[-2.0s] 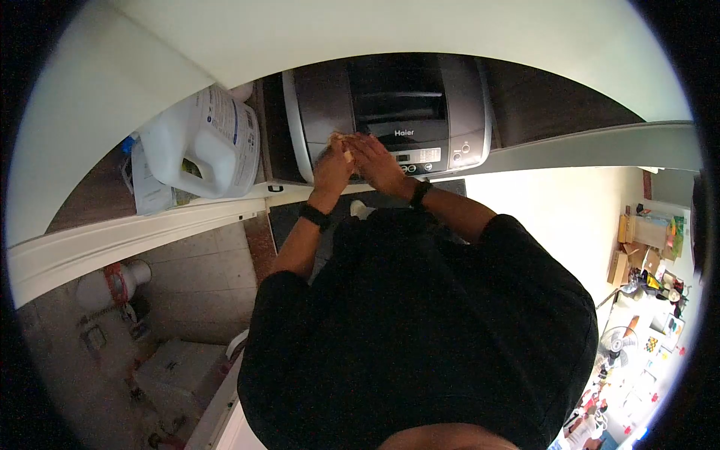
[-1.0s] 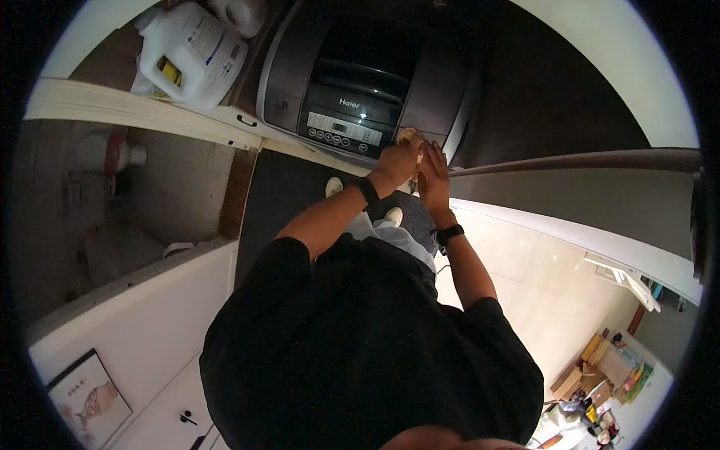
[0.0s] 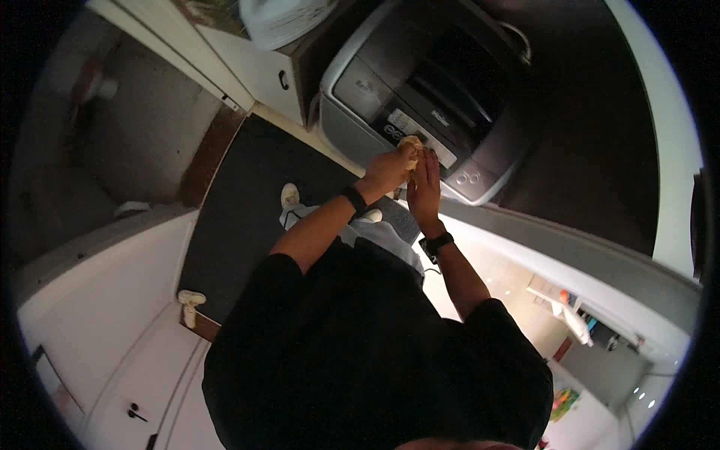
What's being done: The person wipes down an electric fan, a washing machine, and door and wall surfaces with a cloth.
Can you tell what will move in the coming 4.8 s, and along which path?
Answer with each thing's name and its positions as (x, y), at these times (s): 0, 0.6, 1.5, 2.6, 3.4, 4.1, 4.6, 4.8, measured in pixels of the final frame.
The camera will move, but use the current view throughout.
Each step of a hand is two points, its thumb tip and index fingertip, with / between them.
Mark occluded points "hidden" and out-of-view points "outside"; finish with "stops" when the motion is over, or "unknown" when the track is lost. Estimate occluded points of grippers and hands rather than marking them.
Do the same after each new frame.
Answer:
yellow cloth: (412, 150) (371, 138) (386, 162) (446, 205) (402, 184) (430, 198) (439, 205) (433, 199)
left hand: (412, 169)/(411, 145) (371, 157)/(366, 142) (381, 175)/(380, 166) (434, 211)/(443, 203) (395, 189)/(400, 180) (425, 207)/(431, 199) (429, 218)/(437, 207) (423, 213)/(432, 200)
right hand: (416, 175)/(420, 153) (364, 158)/(368, 146) (377, 176)/(383, 169) (435, 208)/(451, 208) (396, 195)/(404, 187) (423, 206)/(433, 202) (428, 214)/(442, 211) (423, 210)/(436, 206)

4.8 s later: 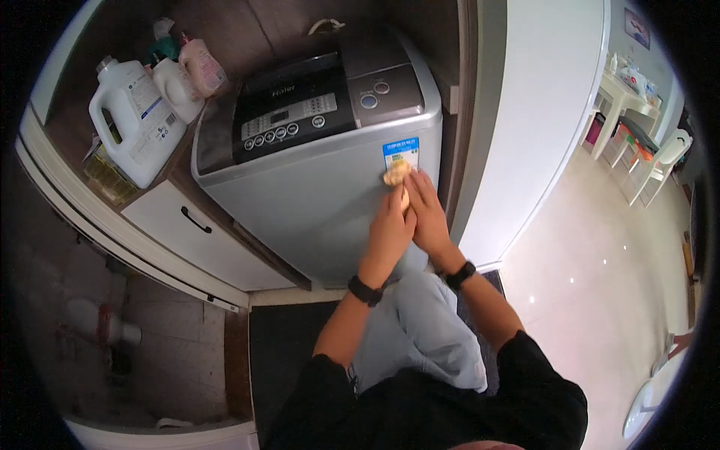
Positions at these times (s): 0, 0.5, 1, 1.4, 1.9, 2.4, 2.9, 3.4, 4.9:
yellow cloth: (398, 178) (397, 164) (382, 205) (339, 195) (391, 198) (309, 206) (393, 180) (317, 198) (327, 189)
left hand: (413, 209)/(402, 183) (414, 201)/(398, 170) (386, 225)/(375, 207) (346, 209)/(333, 195) (383, 215)/(381, 196) (318, 222)/(307, 208) (400, 211)/(391, 186) (325, 225)/(310, 205) (333, 212)/(308, 191)
right hand: (409, 207)/(408, 177) (405, 192)/(405, 160) (379, 229)/(382, 202) (343, 216)/(339, 196) (380, 219)/(396, 196) (317, 227)/(306, 204) (392, 206)/(398, 175) (323, 222)/(316, 195) (325, 201)/(311, 180)

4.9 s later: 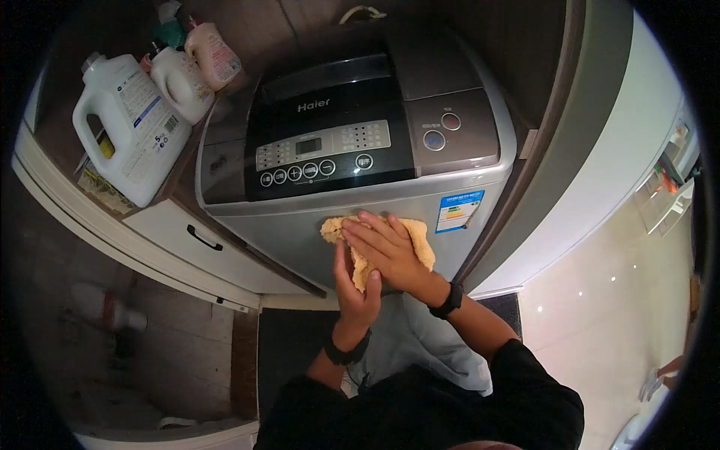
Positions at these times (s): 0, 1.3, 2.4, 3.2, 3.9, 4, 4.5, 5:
yellow cloth: (366, 242) (374, 237) (382, 230) (471, 195) (409, 230) (398, 239) (350, 243) (389, 269)
left hand: (373, 273)/(342, 240) (375, 256)/(347, 225) (377, 256)/(351, 220) (485, 233)/(468, 174) (418, 252)/(401, 222) (402, 260)/(388, 234) (356, 260)/(342, 239) (395, 281)/(385, 263)
right hand: (362, 255)/(347, 231) (368, 254)/(359, 219) (374, 255)/(364, 215) (471, 207)/(481, 166) (410, 243)/(410, 213) (398, 254)/(397, 228) (356, 257)/(346, 235) (397, 284)/(390, 263)

